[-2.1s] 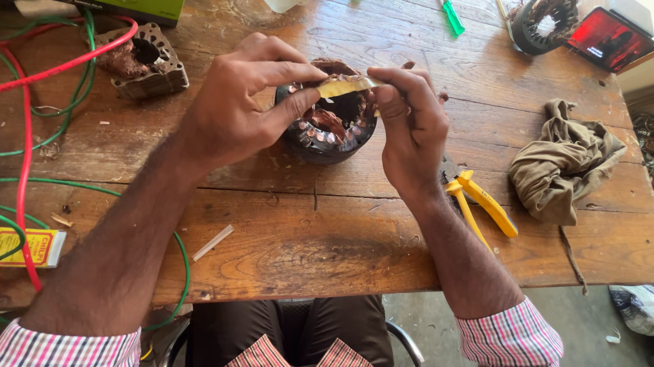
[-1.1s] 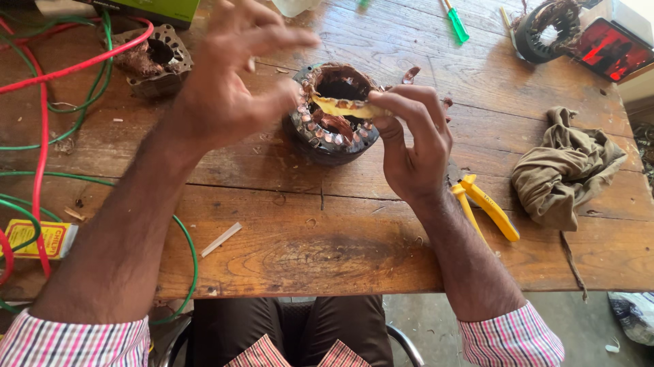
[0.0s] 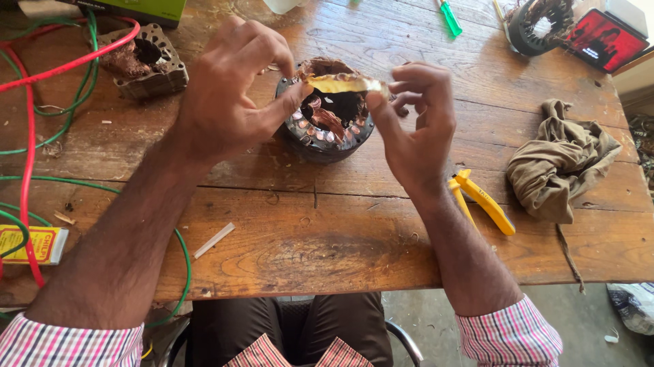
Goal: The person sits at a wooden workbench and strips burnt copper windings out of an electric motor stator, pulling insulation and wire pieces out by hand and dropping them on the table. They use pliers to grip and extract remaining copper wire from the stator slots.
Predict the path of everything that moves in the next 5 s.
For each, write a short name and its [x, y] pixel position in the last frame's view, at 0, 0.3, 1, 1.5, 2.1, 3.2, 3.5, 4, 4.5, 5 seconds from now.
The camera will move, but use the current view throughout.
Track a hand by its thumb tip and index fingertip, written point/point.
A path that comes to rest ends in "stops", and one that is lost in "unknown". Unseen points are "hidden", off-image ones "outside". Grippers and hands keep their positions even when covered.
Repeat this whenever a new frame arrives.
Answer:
yellow-handled pliers: [460, 185] [460, 185] [460, 185] [460, 185] [460, 185] [463, 191] [431, 205] [372, 221] [316, 199] [308, 178]
yellow insulation ring: [339, 80] [342, 78] [341, 83] [347, 98] [349, 97] [346, 93] [343, 96] [340, 95] stops
curved copper wire bundle: [327, 119] [327, 119] [322, 125] [325, 122] [318, 123] [339, 123] [341, 122] [336, 124] [337, 130] [335, 123]
left hand: [305, 83]/[286, 77] [310, 93]/[301, 92] [307, 97]/[301, 92] [315, 146]/[327, 116] [304, 140]/[317, 113] [324, 128]/[318, 112] [322, 125]/[316, 109] [318, 125]/[312, 112] [321, 131]/[320, 112] [319, 129]/[317, 108]
right hand: [376, 95]/[396, 78] [338, 133]/[346, 108] [340, 125]/[328, 125] [355, 122]/[331, 117] [351, 122]/[350, 103] [467, 218]/[485, 214] [432, 234]/[451, 225] [383, 264]/[370, 249] [353, 239]/[313, 229] [337, 217]/[298, 206]

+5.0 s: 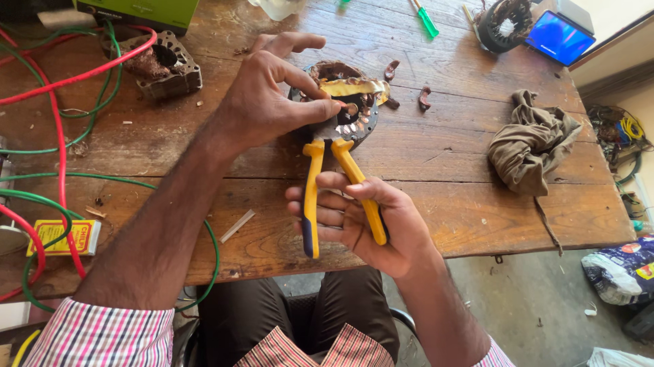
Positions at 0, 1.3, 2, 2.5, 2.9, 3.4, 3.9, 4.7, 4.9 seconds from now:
yellow-handled pliers: [330, 155] [346, 189] [430, 173] [435, 168] stops
yellow insulation ring: [347, 83] [359, 89] [356, 89] [353, 80] [353, 83] [356, 80] [356, 84] [359, 81] [353, 83]
curved copper wire bundle: [347, 108] [350, 117] [353, 113] [351, 116] [349, 119] [347, 122] [351, 122] stops
left hand: [334, 114]/[331, 96] [333, 121]/[336, 105] [340, 116]/[336, 103] [342, 103]/[341, 93] [333, 148]/[327, 102] [335, 148]/[327, 101] [338, 167]/[333, 110] [346, 140]/[333, 95] [345, 142]/[328, 100]
right hand: [356, 188]/[320, 182] [381, 220]/[345, 229] [406, 172]/[422, 144] [338, 102]/[343, 84] [344, 112]/[348, 104] [352, 125]/[357, 122] [352, 127]/[357, 117] [356, 118]/[380, 126] [355, 120]/[379, 126]

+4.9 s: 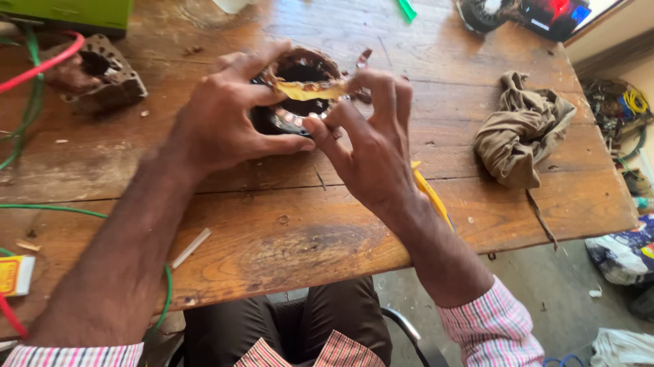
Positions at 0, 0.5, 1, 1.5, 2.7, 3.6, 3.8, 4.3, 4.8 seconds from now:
yellow insulation ring: [306, 82] [304, 81] [289, 56] [292, 54] [271, 25] [264, 22] [254, 11] [253, 12] [268, 27]
black motor stator: [294, 102] [299, 103] [287, 80] [288, 76] [282, 86] [282, 86] [282, 86] [279, 87] [298, 98]
curved copper wire bundle: [311, 127] [314, 128] [373, 141] [330, 107] [330, 107] hidden hidden hidden hidden
left hand: [302, 149]/[282, 103] [298, 148]/[276, 102] [296, 123]/[273, 75] [288, 115]/[273, 73] [244, 74]/[255, 36] [224, 30]/[226, 0] [229, 29]/[233, 0] [238, 40]/[231, 5] [259, 61]/[257, 33]
right hand: [306, 126]/[335, 130] [308, 138]/[329, 155] [371, 158]/[386, 170] [351, 91]/[363, 79] [367, 90]/[374, 78] [278, 99]/[291, 85] [250, 84]/[267, 71] [280, 82]/[282, 76] [291, 89]/[292, 79]

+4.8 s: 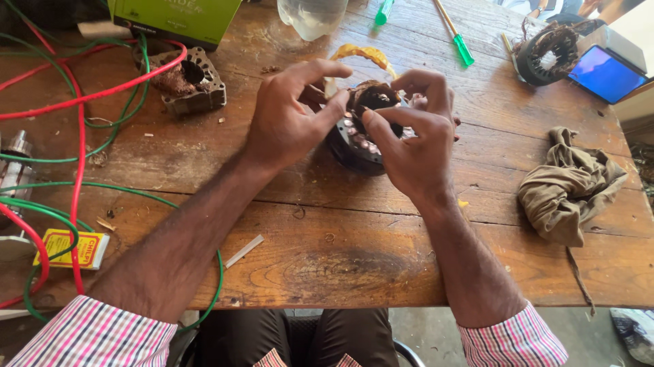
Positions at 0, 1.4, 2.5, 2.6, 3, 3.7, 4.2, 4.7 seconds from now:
yellow insulation ring: [362, 65] [361, 76] [378, 77] [382, 78] [381, 82] [379, 82] stops
left hand: [347, 93]/[350, 69] [362, 111]/[358, 101] [382, 125]/[381, 105] [380, 134]/[380, 103] [379, 137]/[372, 107] [375, 133]/[369, 105] [378, 136]/[366, 105] [387, 180]/[371, 108]
right hand: [366, 120]/[368, 111] [373, 123]/[376, 113] [371, 127]/[374, 114] [375, 124]/[372, 108] [381, 112]/[381, 102] [387, 109]/[387, 105] [379, 113]/[384, 100] [382, 109]/[393, 99]

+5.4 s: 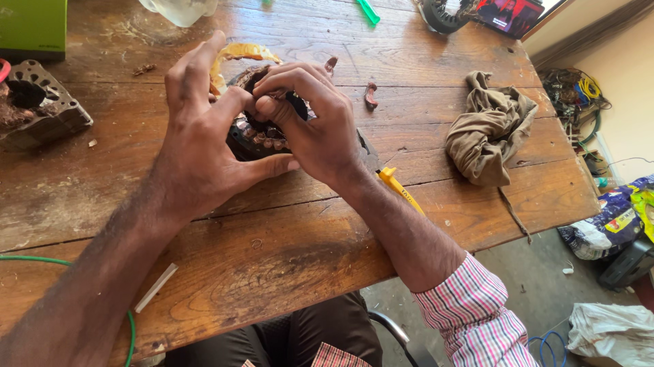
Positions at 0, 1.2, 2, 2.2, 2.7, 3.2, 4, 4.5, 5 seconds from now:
yellow insulation ring: [243, 64] [241, 60] [246, 63] [244, 65] [238, 55] [248, 92] [284, 71] [343, 14] [322, 9]
pale insulation scrap: hidden hidden hidden hidden hidden hidden [235, 91] [251, 104] [246, 97]
left hand: [294, 167]/[258, 100] [264, 124]/[245, 101] [236, 99]/[215, 102] [234, 90]/[214, 94] [236, 97]/[214, 86] [248, 100]/[218, 75] [250, 102]/[233, 83] [245, 114]/[241, 89] [246, 102]/[233, 91]
right hand: [259, 103]/[264, 90] [331, 53]/[337, 49] [294, 71]/[292, 53] [284, 85]/[290, 64] [289, 76]/[290, 61] [278, 83]/[283, 70] [314, 53]/[317, 49] [361, 34]/[360, 21] [354, 40]/[355, 32]

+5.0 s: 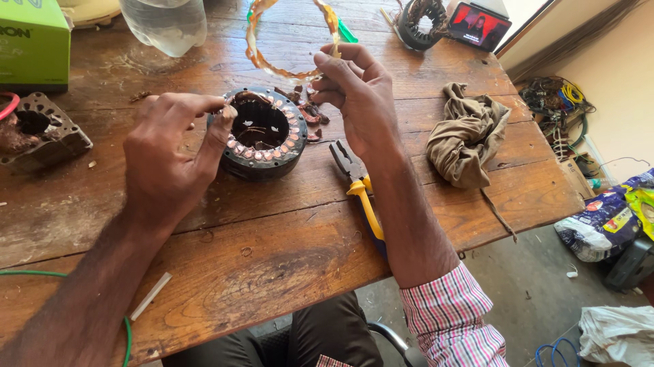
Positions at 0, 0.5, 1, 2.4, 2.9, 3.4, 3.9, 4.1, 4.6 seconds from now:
pale insulation scrap: [228, 113] [223, 113] [198, 94] hidden hidden hidden hidden hidden hidden
left hand: [228, 118]/[216, 108] [225, 118]/[217, 105] [204, 102]/[200, 100] [224, 123]/[218, 112] [232, 128]/[220, 114] [239, 135]/[236, 123] [226, 129]/[218, 112] [237, 140]/[242, 123] [243, 147]/[235, 136]
right hand: [324, 59]/[325, 53] [507, 60]/[479, 1] [329, 60]/[334, 45] [260, 106]/[263, 92] [258, 110]/[259, 98] [256, 111]/[258, 100] [256, 112]/[255, 97] [256, 111]/[258, 93] [264, 99]/[260, 88]

